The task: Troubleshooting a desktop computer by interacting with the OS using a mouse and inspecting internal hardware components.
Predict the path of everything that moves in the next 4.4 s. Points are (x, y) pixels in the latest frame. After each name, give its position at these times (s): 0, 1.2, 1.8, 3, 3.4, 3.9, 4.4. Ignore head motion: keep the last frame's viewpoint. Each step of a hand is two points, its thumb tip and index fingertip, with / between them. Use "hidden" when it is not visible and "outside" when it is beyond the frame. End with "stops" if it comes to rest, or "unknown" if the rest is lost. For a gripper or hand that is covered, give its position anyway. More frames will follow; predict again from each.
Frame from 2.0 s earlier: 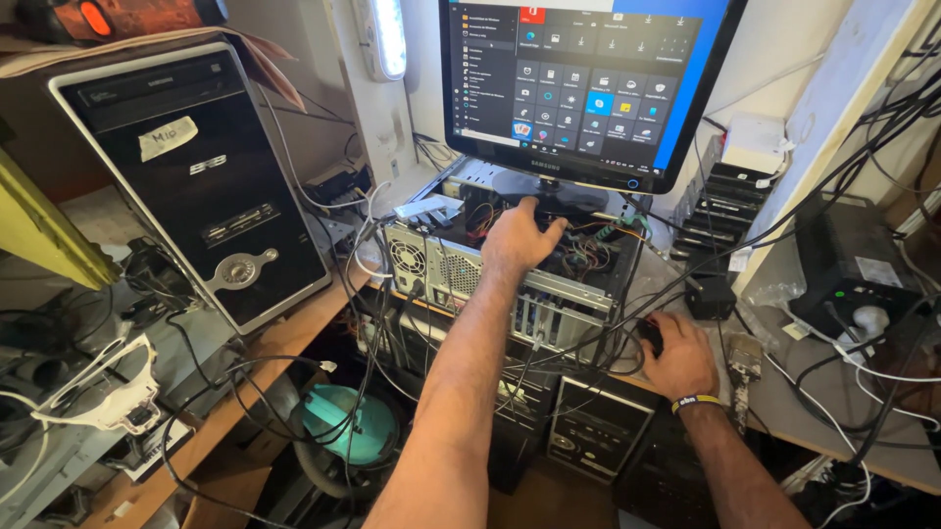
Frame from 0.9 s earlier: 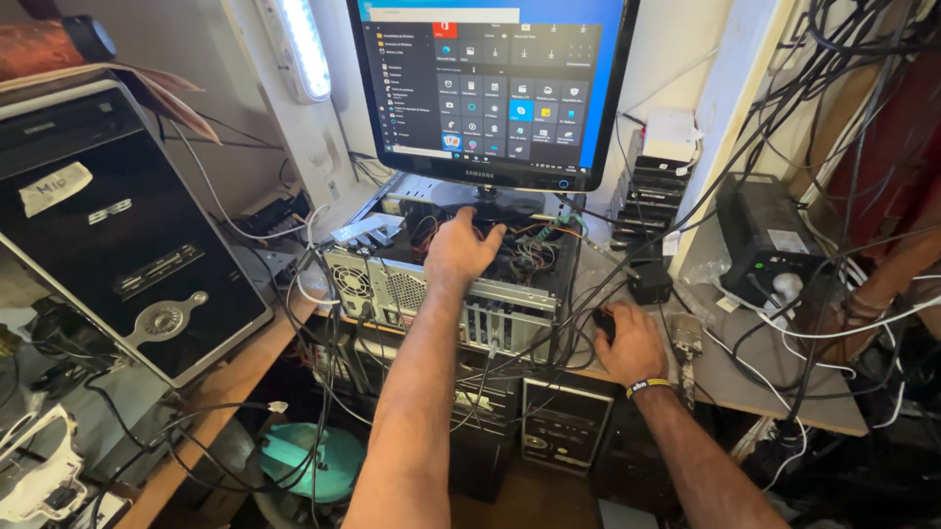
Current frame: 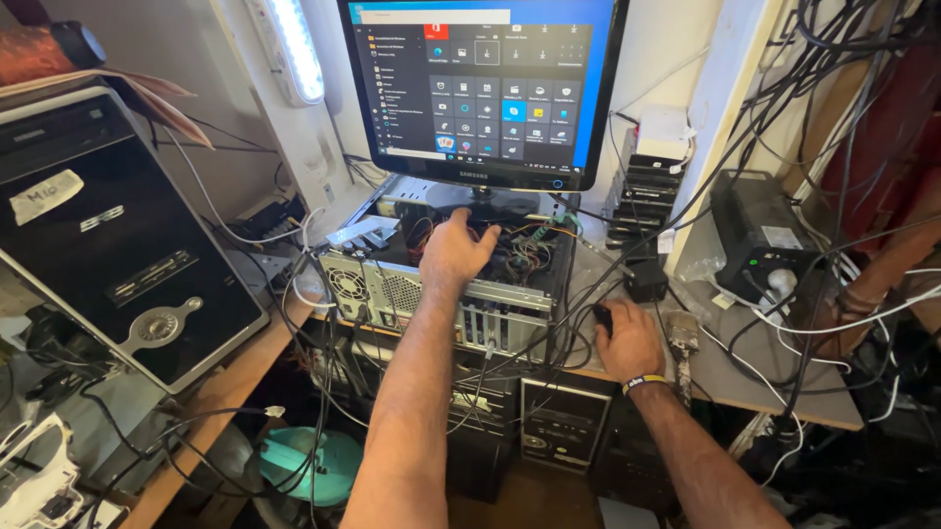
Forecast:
right hand: (598, 327)/(607, 303) (593, 330)/(590, 309) (597, 330)/(597, 305) (599, 328)/(598, 302) (592, 331)/(594, 303) (591, 331)/(593, 303) (590, 333)/(588, 308)

